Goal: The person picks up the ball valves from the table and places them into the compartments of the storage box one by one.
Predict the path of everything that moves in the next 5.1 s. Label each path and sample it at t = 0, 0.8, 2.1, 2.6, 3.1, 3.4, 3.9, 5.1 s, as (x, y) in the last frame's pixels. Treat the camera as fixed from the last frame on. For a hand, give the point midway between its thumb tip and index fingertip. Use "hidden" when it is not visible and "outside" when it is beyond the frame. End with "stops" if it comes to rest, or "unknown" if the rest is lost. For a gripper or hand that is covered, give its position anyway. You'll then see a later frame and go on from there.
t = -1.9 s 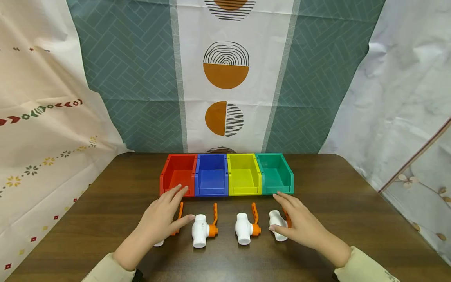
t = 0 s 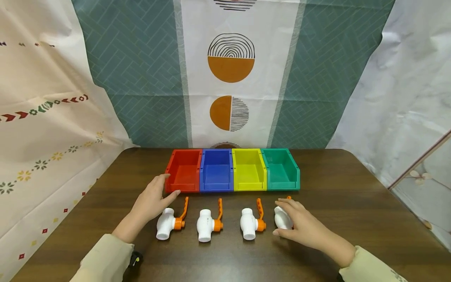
left hand: (171, 184) (167, 179) (167, 174) stops

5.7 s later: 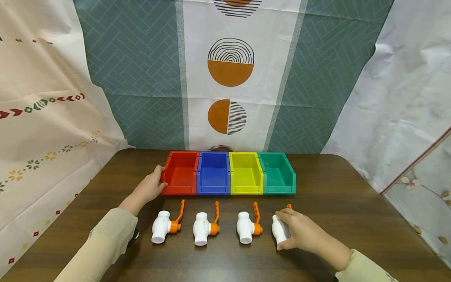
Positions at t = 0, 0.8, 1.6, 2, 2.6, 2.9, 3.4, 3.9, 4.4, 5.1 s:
white ball valve with orange handle: (282, 228) (281, 225) (284, 219) (286, 217) (283, 205) (280, 194) (281, 186) (281, 182) (279, 175) (276, 173)
right hand: (275, 232) (274, 229) (278, 221) (279, 219) (277, 206) (274, 196) (275, 188) (275, 184) (274, 177) (271, 173)

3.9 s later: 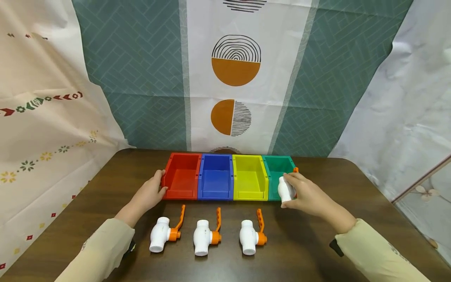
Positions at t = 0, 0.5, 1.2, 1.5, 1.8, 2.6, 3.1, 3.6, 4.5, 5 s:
white ball valve with orange handle: (288, 189) (286, 182) (284, 179) (283, 177) (282, 177) (280, 177) (279, 178) (278, 179) stops
right hand: (281, 191) (280, 183) (277, 179) (276, 178) (276, 178) (273, 178) (272, 180) stops

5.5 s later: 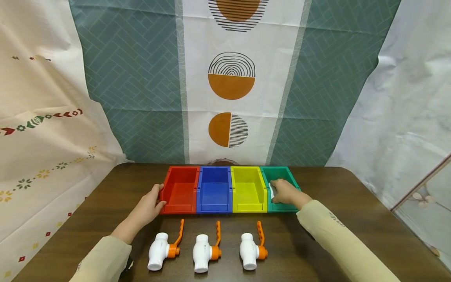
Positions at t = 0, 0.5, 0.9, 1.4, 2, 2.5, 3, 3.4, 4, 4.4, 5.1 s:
right hand: (268, 192) (270, 191) (271, 190) (268, 194) (253, 224) (250, 232) (247, 238) (244, 245) (242, 249) stops

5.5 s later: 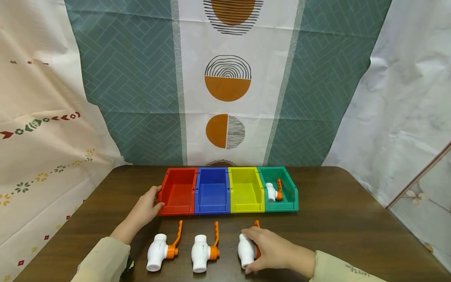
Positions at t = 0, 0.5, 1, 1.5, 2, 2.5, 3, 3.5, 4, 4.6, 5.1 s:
white ball valve with orange handle: (249, 249) (250, 247) (250, 249) (249, 246) (247, 240) (247, 238) (249, 234) (250, 229) (250, 226) (249, 224) (248, 221)
right hand: (240, 251) (242, 249) (242, 250) (241, 248) (239, 243) (239, 241) (240, 236) (241, 231) (243, 228) (241, 226) (241, 222)

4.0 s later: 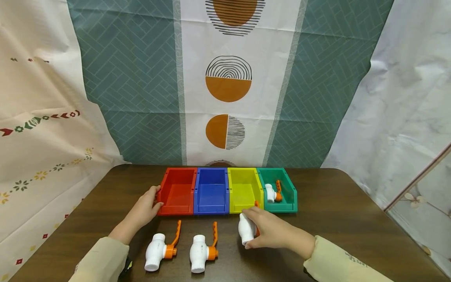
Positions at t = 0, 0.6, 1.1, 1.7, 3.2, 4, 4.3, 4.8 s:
white ball valve with orange handle: (249, 227) (248, 225) (247, 222) (247, 218) (247, 210) (246, 205) (246, 204) (246, 201)
right hand: (242, 229) (240, 227) (240, 223) (240, 219) (239, 210) (238, 206) stops

